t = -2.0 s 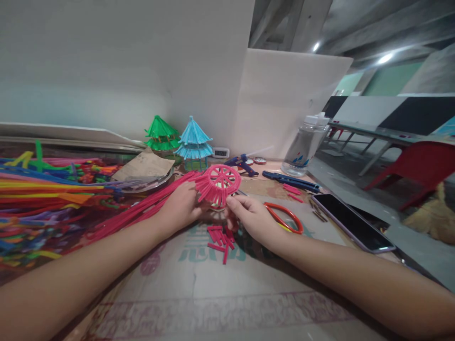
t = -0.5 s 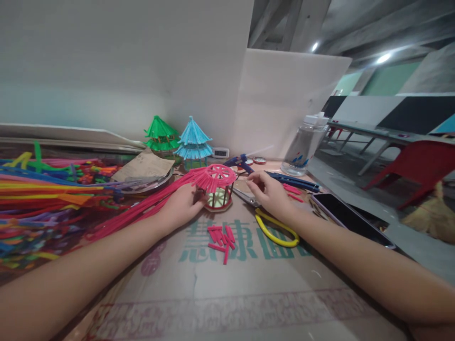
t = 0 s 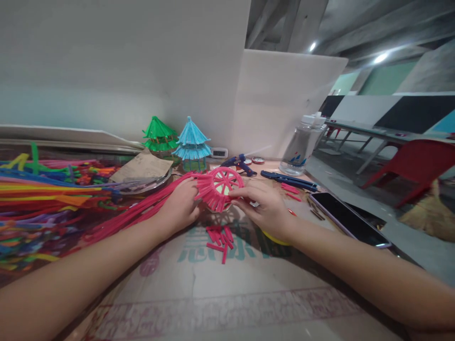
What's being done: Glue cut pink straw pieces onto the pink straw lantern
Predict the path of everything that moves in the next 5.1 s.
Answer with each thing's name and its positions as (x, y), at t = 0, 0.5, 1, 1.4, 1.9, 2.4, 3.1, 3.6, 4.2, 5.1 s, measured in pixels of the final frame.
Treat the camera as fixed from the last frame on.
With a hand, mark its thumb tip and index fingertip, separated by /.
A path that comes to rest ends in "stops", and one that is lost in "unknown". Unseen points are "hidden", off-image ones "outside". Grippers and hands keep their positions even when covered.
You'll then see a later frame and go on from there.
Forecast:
left hand: (202, 201)/(208, 192) (207, 198)/(205, 192) (207, 196)/(201, 198) (205, 197)/(200, 201) (209, 198)/(203, 194) stops
right hand: (232, 199)/(228, 197) (236, 203)/(233, 210) (231, 205)/(233, 209) (228, 209)/(233, 212) (231, 208)/(228, 209) (231, 209)/(230, 212) (231, 209)/(229, 212) (230, 209)/(229, 212) (255, 177)/(253, 170) (239, 169)/(237, 167)

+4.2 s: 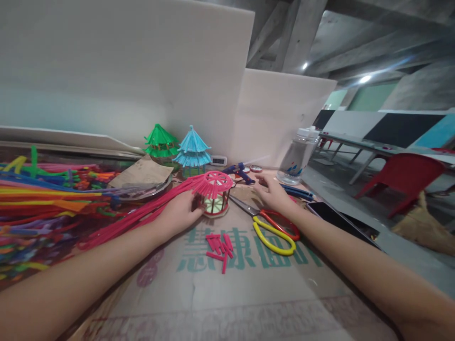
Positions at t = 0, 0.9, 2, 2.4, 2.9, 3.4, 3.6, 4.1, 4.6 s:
blue hot glue gun: (240, 171) (239, 171) (264, 203) (259, 206) (258, 208) stops
right hand: (254, 186)/(252, 178) (238, 177)/(236, 175) (250, 210)/(247, 212) (247, 213)/(252, 215) (244, 216)/(254, 218) (244, 215)/(256, 218) (245, 215)/(255, 218) stops

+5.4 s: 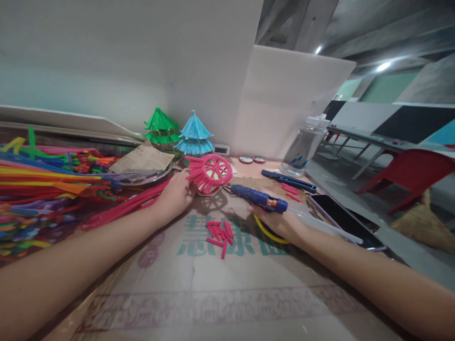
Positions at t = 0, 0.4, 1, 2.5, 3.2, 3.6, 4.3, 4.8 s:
right hand: (244, 206)/(253, 208) (245, 205)/(252, 208) (245, 205)/(257, 208) (247, 206)/(252, 196) (248, 207)/(253, 198) (247, 207)/(252, 198) (246, 207)/(249, 199) (246, 207)/(250, 201)

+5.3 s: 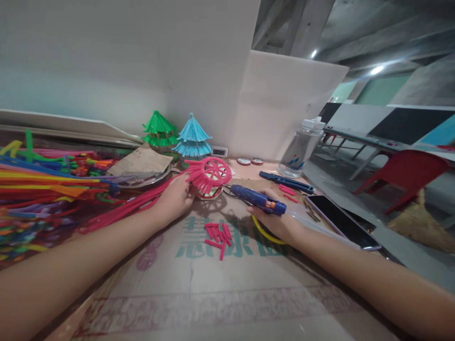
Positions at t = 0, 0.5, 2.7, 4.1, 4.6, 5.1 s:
blue hot glue gun: (257, 199) (255, 199) (240, 161) (245, 162) stops
right hand: (244, 208)/(249, 201) (244, 208)/(248, 202) (234, 164)/(238, 167) (236, 208)/(223, 205) (239, 194)/(240, 207) (236, 196)/(241, 210)

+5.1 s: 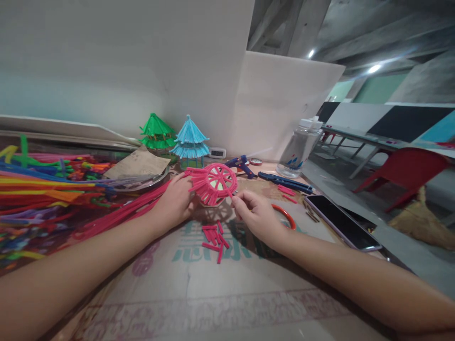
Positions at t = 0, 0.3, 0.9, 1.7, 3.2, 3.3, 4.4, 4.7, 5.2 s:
pink straw lantern: (214, 184) (214, 183) (213, 185) (212, 185) (211, 184) (211, 184) (210, 183) (210, 183) (205, 176)
blue hot glue gun: (242, 164) (242, 164) (242, 164) (242, 164) (242, 164) (242, 164) (239, 162) (242, 161) (263, 179)
left hand: (197, 198)/(205, 191) (195, 198)/(205, 190) (196, 197)/(207, 190) (196, 197)/(206, 188) (202, 196)/(200, 193) (204, 197)/(200, 193) (202, 197)/(196, 193) (203, 197)/(197, 194) (196, 190)/(200, 187)
right hand: (233, 198)/(238, 212) (231, 196)/(237, 211) (226, 201)/(233, 215) (227, 199)/(235, 215) (229, 205)/(227, 197) (229, 204)/(232, 210) (243, 171)/(244, 167) (242, 171)/(241, 166) (251, 187)/(249, 190)

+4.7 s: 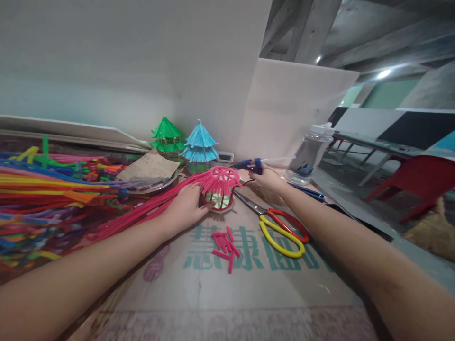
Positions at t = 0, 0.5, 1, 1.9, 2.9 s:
pink straw lantern: (219, 188) (214, 180) (220, 183) stops
blue hot glue gun: (251, 166) (277, 186) (268, 207) stops
left hand: (212, 202)/(205, 199) (205, 195)/(209, 192) stops
right hand: (250, 176)/(249, 171) (263, 194)/(260, 196) (254, 215)/(259, 215) (251, 213)/(265, 217) (251, 214)/(266, 218)

